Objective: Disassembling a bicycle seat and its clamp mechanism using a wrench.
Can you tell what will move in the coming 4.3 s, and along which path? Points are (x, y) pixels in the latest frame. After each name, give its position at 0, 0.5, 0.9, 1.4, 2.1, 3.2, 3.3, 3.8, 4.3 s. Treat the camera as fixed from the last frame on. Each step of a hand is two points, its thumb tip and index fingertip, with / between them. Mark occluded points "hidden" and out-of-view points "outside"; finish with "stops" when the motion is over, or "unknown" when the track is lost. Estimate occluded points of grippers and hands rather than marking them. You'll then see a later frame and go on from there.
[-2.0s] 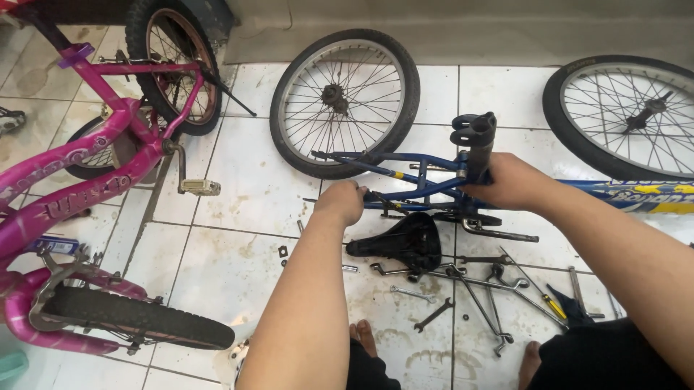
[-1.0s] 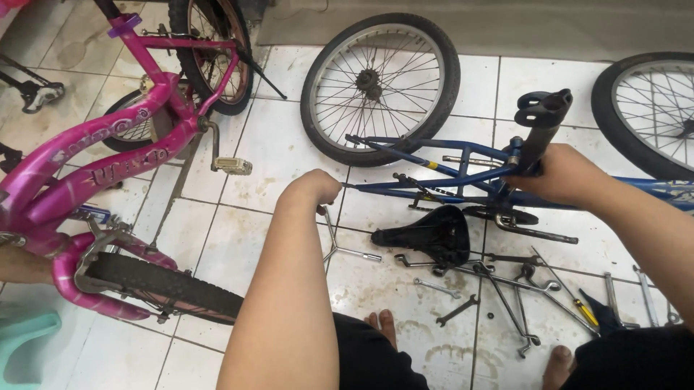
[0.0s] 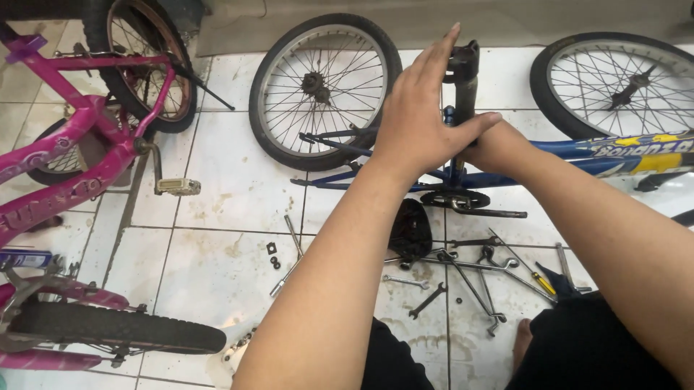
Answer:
blue Bonanza bicycle frame: (537, 157) (559, 158) (557, 163) (568, 168) (609, 178) (608, 173) (608, 175) (642, 190) (666, 186)
left hand: (499, 119)/(457, 26) (512, 75)/(472, 73) (498, 77)/(470, 74) (487, 70)/(459, 57) (489, 75)/(463, 69) (496, 58)/(462, 64) (493, 48)/(476, 62) (457, 34)/(468, 86) (448, 26)/(451, 79)
right hand: (453, 153)/(457, 142) (459, 167)/(459, 147) (558, 165)/(561, 116) outside outside outside outside outside outside

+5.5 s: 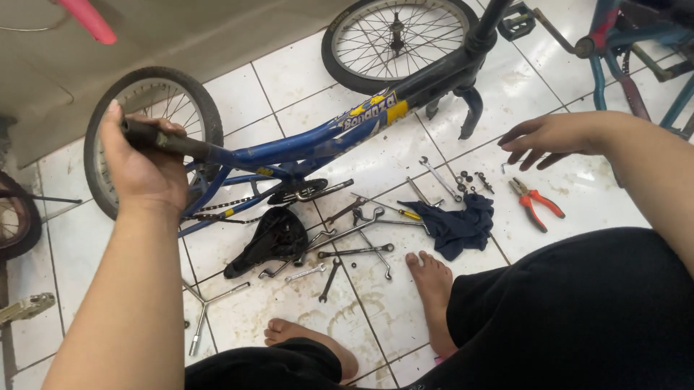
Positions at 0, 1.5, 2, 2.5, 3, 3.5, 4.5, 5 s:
silver L-shaped Allen key: (507, 165) (507, 165) hidden hidden hidden hidden outside outside
right hand: (503, 148)/(501, 146) (476, 179)/(491, 168) (485, 183)/(486, 185) (474, 181)/(477, 184) (491, 194)/(483, 190) (486, 198)/(477, 195) (495, 3)/(494, 1) outside

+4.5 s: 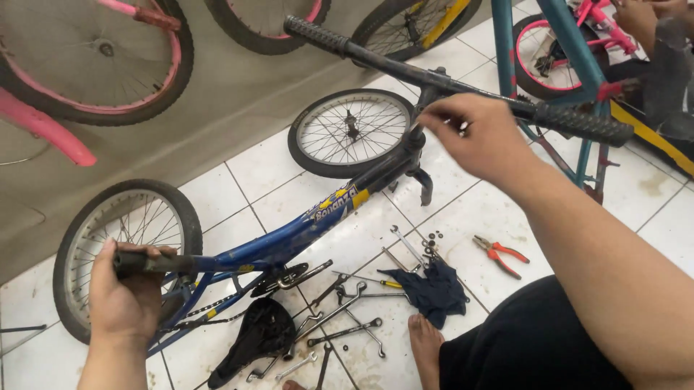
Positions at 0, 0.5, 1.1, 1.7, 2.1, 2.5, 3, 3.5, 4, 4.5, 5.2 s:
blue Bonanza bicycle frame: (287, 239) (286, 238) (293, 234) (294, 233) (301, 222) (300, 221) (286, 233) (283, 228) (275, 228) (281, 226) (281, 224)
silver L-shaped Allen key: (418, 126) (431, 106) (447, 95) (514, 135) (421, 157) (412, 168) (423, 243) (418, 281) (412, 320) stops
left hand: (111, 243)/(135, 253) (112, 245)/(141, 255) (110, 246)/(135, 256) (102, 237)/(127, 248) (99, 230)/(122, 243) (107, 240)/(126, 251) (104, 240)/(122, 251) (105, 237)/(125, 248) (74, 252)/(125, 243) (95, 234)/(128, 240) (127, 229)/(131, 244)
right hand: (420, 129)/(420, 125) (436, 102)/(435, 99) (449, 88)/(450, 90) (502, 146)/(515, 139) (391, 193)/(408, 167) (376, 205)/(403, 173) (431, 250)/(422, 245) (430, 315)/(423, 311) (397, 201)/(392, 204) (352, 164)/(358, 165) (343, 148)/(345, 153)

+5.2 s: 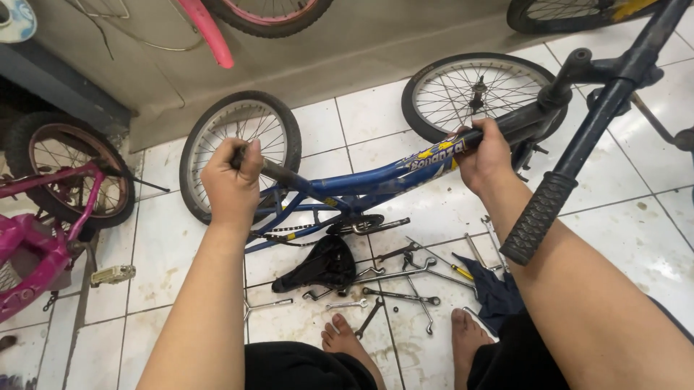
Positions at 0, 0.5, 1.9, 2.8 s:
blue Bonanza bicycle frame: (385, 180) (382, 180) (398, 176) (436, 151)
left hand: (258, 139)/(255, 154) (260, 148)/(254, 165) (275, 143)/(277, 162) (296, 126)/(293, 152)
right hand: (474, 119)/(472, 125) (475, 118)/(474, 126) (504, 91)/(510, 103) (599, 32)/(610, 48)

